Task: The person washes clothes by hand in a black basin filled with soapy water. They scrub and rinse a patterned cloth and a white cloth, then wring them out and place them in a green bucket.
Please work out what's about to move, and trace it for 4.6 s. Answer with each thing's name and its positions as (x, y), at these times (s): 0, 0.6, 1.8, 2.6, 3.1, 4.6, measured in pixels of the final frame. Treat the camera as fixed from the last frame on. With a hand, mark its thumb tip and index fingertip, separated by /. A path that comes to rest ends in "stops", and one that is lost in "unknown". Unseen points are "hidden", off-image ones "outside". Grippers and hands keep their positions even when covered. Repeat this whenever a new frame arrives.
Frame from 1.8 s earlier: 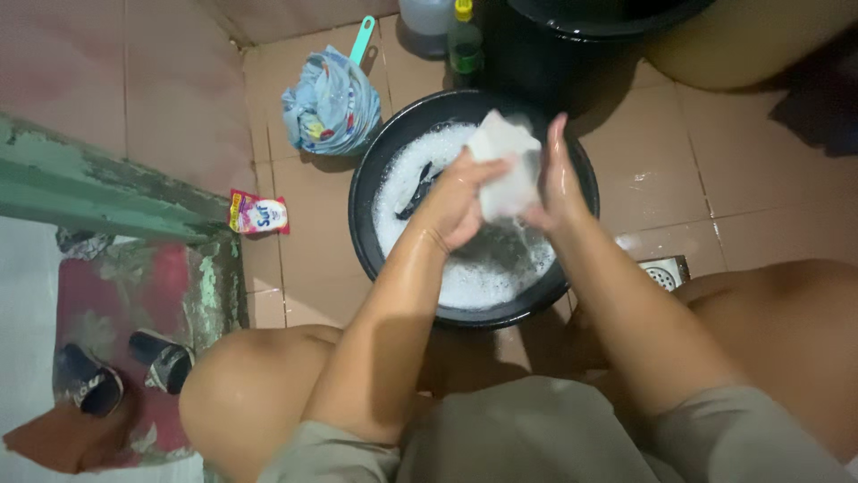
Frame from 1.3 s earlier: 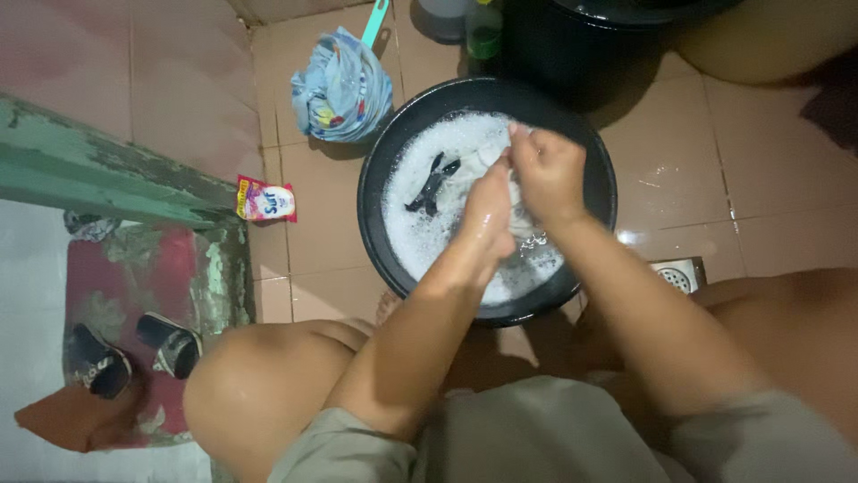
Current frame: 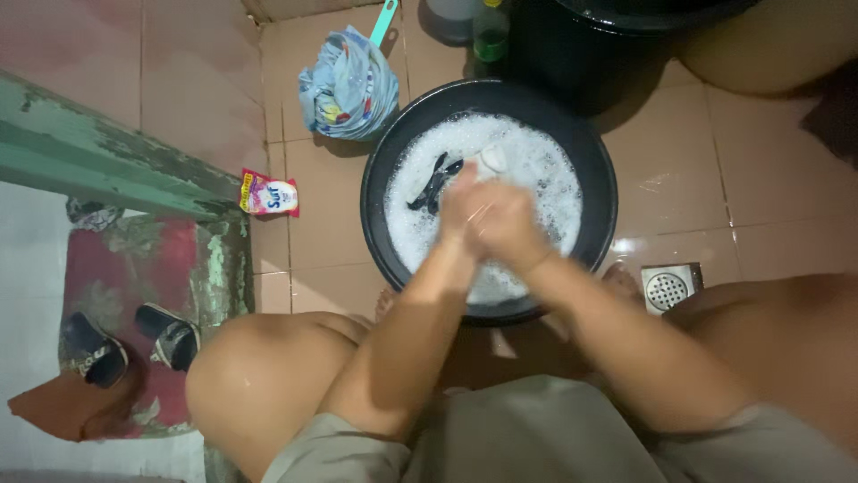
white sock with gray patches: (504, 192) (499, 196) hidden (501, 213) (496, 240) (552, 181)
left hand: (475, 160)/(504, 168) (488, 169)/(496, 170) (444, 166)/(463, 177) (489, 171)/(508, 182) (488, 182)/(509, 184) (522, 195)/(536, 182)
right hand: (471, 193)/(476, 204) (516, 145)/(511, 173) (449, 179)/(456, 190) (504, 174)/(503, 172) (472, 182)/(482, 197) (606, 124)/(586, 140)

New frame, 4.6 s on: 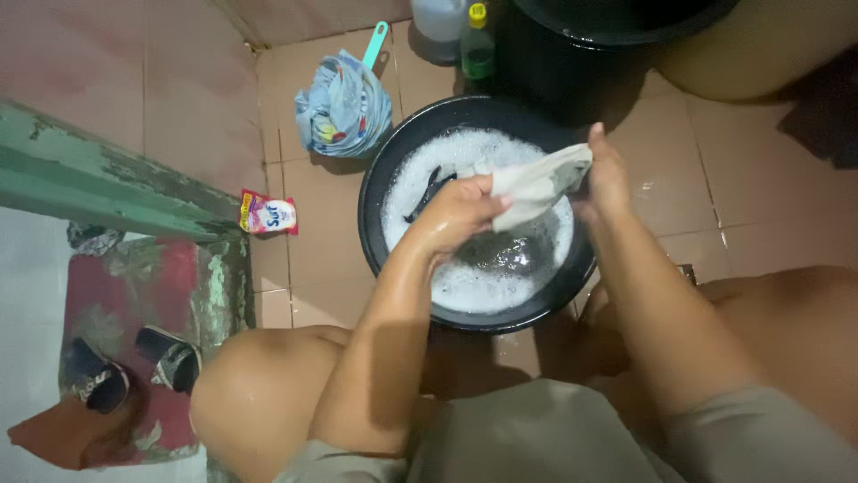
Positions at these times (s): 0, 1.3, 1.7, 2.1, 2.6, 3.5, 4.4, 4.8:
white sock with gray patches: (539, 184) (506, 235) (514, 230) (505, 203) (494, 167) hidden (490, 213) (451, 231)
left hand: (510, 198)/(523, 185) (482, 187)/(504, 188) (498, 186)/(515, 191) (488, 188)/(504, 190) (472, 171)/(478, 158) (470, 178)/(493, 184) (462, 185)/(474, 186) (451, 236)/(445, 227)
right hand: (587, 129)/(569, 145) (480, 176)/(485, 198) (489, 167)/(494, 181) (473, 190)/(477, 200) (523, 148)/(519, 171) (452, 190)/(455, 181) (523, 185)/(514, 199) (508, 238)/(493, 250)

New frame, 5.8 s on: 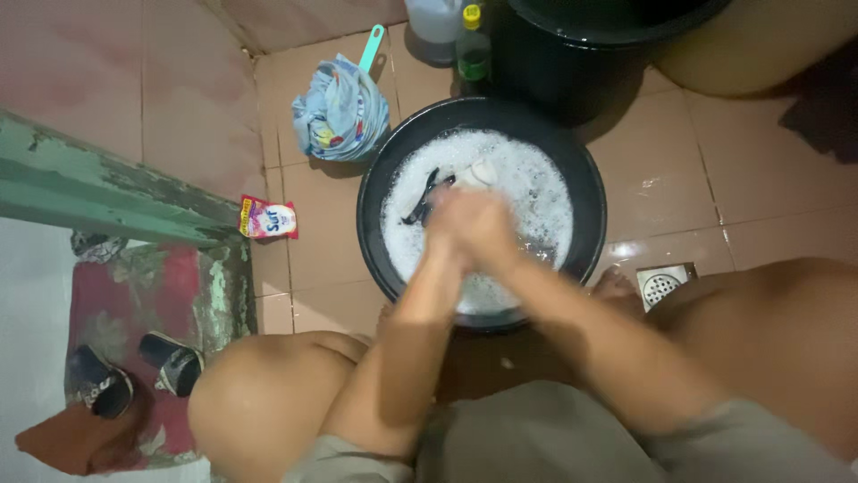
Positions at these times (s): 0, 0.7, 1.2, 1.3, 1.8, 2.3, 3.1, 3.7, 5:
white sock with gray patches: (471, 190) (482, 168) (456, 191) (451, 164) (487, 195) (519, 223) (502, 247) (497, 161) (455, 156)
left hand: (452, 186)/(474, 189) (478, 174)/(482, 157) (443, 159)/(439, 132) (413, 141)/(407, 132) (458, 177)/(479, 185) (468, 193)/(487, 203) (481, 201)/(502, 207) (454, 157)/(449, 130) (423, 144)/(427, 102)
right hand: (443, 196)/(448, 206) (494, 175)/(491, 176) (472, 208)/(466, 197) (494, 180)/(474, 170) (463, 191)/(464, 196) (455, 215)/(457, 225) (478, 189)/(479, 208) (558, 116)/(534, 136) (510, 135)/(507, 121)

